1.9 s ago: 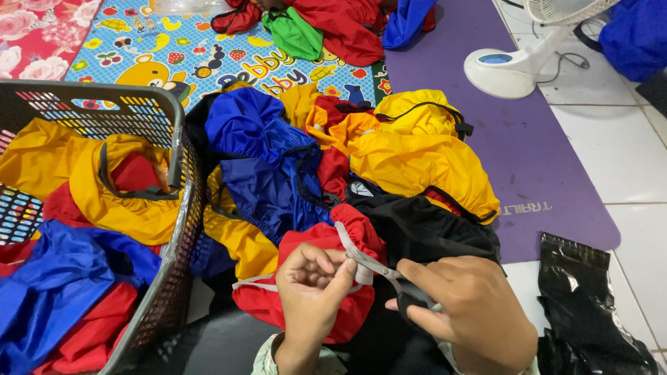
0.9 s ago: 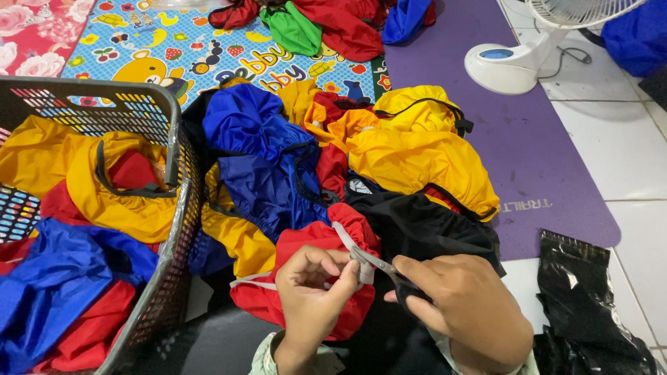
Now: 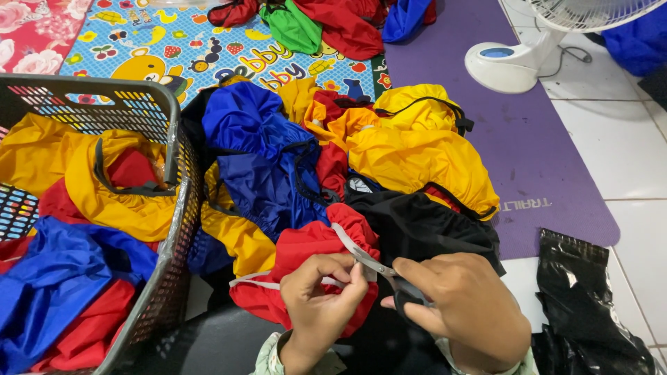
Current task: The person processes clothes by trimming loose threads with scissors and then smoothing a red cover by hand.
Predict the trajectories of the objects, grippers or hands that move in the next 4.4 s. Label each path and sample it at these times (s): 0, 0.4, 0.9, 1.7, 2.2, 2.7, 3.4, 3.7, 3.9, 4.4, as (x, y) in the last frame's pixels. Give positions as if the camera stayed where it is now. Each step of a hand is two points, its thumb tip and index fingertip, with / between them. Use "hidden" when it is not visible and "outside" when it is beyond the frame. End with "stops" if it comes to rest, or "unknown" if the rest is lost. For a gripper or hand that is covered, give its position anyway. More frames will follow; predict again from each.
red fabric cover with grey elastic trim: (311, 260) (311, 260) (347, 272) (370, 282) (376, 283) outside (404, 359) (405, 339) (413, 328) (417, 329)
black-handled scissors: (391, 274) (391, 273) (472, 301) hidden hidden hidden hidden hidden hidden hidden
left hand: (360, 263)/(350, 281) (360, 263)/(350, 279) (345, 277)/(332, 283) (344, 334)/(359, 342) (400, 364)/(402, 352) (230, 351)/(227, 373) (339, 330)/(350, 337) (210, 346)/(216, 371) (223, 342)/(215, 342) outside/(354, 363)
right hand: (386, 305)/(401, 273) (389, 297)/(401, 271) (443, 322)/(461, 286) (477, 341)/(471, 349) (463, 337)/(461, 313) outside outside/(451, 360) outside/(511, 358) (534, 331)/(548, 340) (469, 327)/(464, 327)

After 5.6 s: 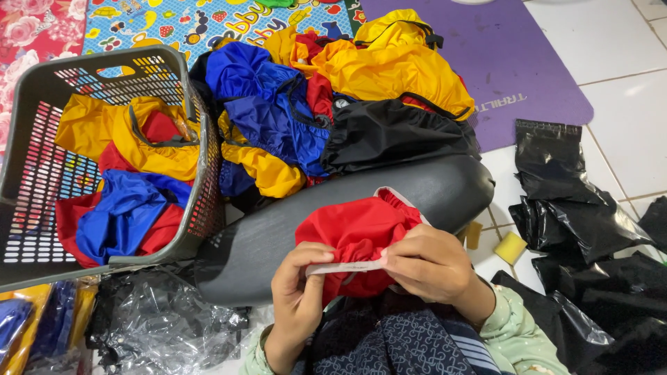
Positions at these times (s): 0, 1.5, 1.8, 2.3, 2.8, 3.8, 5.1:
red fabric cover with grey elastic trim: (356, 237) (356, 238) (358, 234) (358, 236) (356, 238) (304, 241) (326, 272)
left hand: (320, 262)/(329, 257) (355, 256)/(349, 256) (348, 250)/(349, 255) (349, 248)/(356, 262) (348, 247)/(354, 266) (158, 282)/(174, 292) (80, 328)/(94, 307)
right hand: (381, 261)/(385, 260) (374, 274)/(391, 257) (361, 257)/(365, 258) (355, 260)/(366, 254) (366, 249)/(369, 250) (471, 260)/(456, 258) (565, 201)/(541, 180)

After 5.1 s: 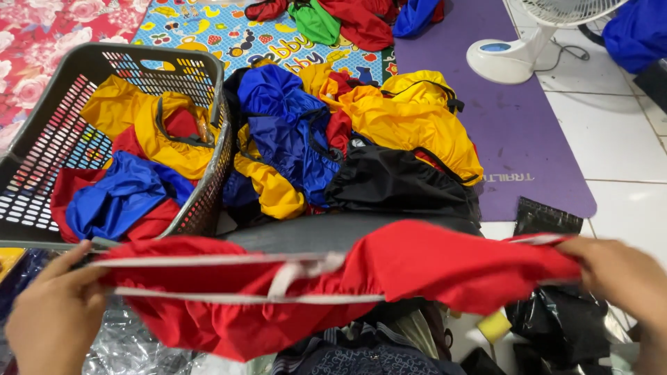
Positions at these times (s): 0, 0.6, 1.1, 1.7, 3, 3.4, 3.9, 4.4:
red fabric cover with grey elastic trim: (339, 286) (321, 240) (331, 243) (351, 252) (342, 269) (338, 271) (339, 278) (340, 277)
left hand: (92, 282)/(110, 264) (121, 286)/(101, 235) (142, 253)/(135, 227) (193, 304)/(200, 297) (179, 288)/(182, 284) (175, 322)/(178, 320) (172, 328)/(174, 328) (228, 234)/(228, 230)
right hand: (577, 274)/(555, 249) (584, 241)/(557, 237) (566, 209)/(561, 211) (527, 261)/(512, 254) (491, 237)/(488, 235) (489, 230)/(486, 227) (501, 245)/(499, 243) (464, 221)/(455, 223)

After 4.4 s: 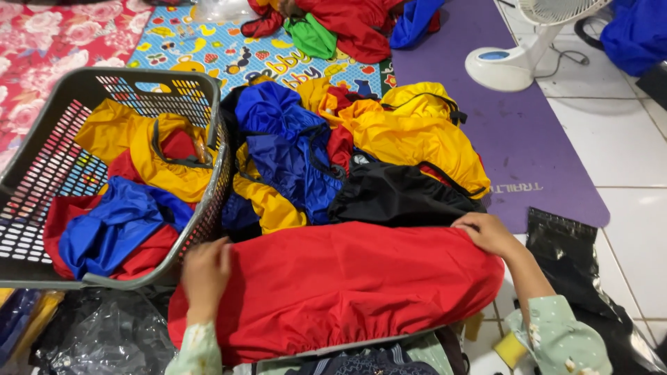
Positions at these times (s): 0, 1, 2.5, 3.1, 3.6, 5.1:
red fabric cover with grey elastic trim: (339, 289) (347, 282) (339, 278) (343, 272) (342, 266) (329, 260)
yellow sponge: (511, 350) (511, 350) (511, 350) (511, 350) (511, 350) (482, 313)
left hand: (225, 250)/(225, 245) (267, 254)/(268, 256) (283, 231)/(274, 240) (284, 229)/(279, 239) (269, 214)/(268, 227) (386, 329)/(380, 321)
right hand: (461, 227)/(452, 229) (441, 231)/(440, 233) (453, 230)/(452, 239) (534, 265)/(540, 252) (457, 327)/(453, 308) (480, 329)/(488, 316)

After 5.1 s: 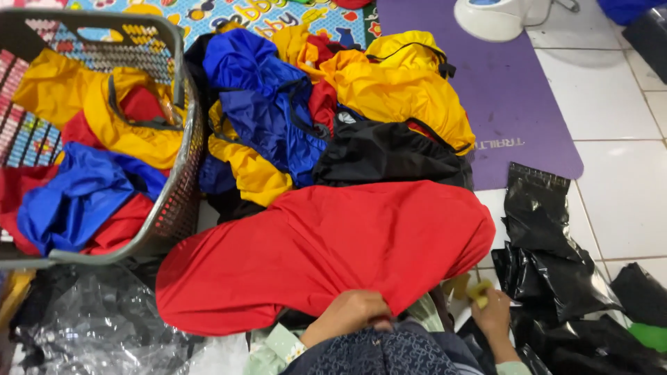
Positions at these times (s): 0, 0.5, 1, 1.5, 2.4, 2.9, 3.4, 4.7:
yellow sponge: (480, 292) (458, 251) (381, 257) (355, 272) (453, 200) (419, 233) (415, 243) (440, 209)
left hand: (393, 323)/(385, 314) (369, 282)/(357, 242) (354, 277)/(340, 241) (346, 271)/(338, 241) (326, 266)/(321, 240) unknown
right hand: (474, 302)/(483, 290) (465, 270)/(476, 247) (388, 265)/(392, 262) (364, 277)/(365, 261) (451, 210)/(450, 197) (407, 246)/(408, 229) (407, 246)/(407, 241) (434, 221)/(439, 207)

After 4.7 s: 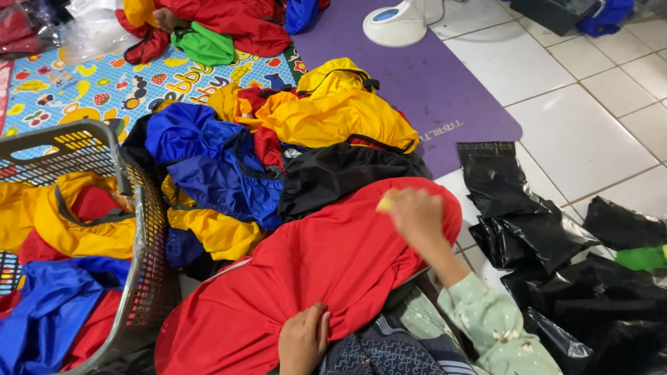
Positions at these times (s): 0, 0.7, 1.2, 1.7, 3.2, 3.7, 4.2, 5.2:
red fabric cover with grey elastic trim: (307, 276) (305, 272) (303, 274) (307, 267) (309, 276) (327, 264) (334, 265) (322, 266)
yellow sponge: (387, 202) (370, 189) (361, 214) (345, 259) (210, 323) hidden hidden (413, 221)
left hand: (327, 315)/(323, 307) (331, 309)/(328, 302) (329, 309)/(323, 298) (339, 271)/(341, 252) (203, 338)/(201, 338) unknown
right hand: (392, 214)/(392, 200) (372, 202)/(369, 186) (360, 226)/(363, 212) (338, 288)/(353, 281) (339, 286)/(336, 276) (346, 290)/(343, 280) (309, 327)/(297, 321) (417, 233)/(412, 221)

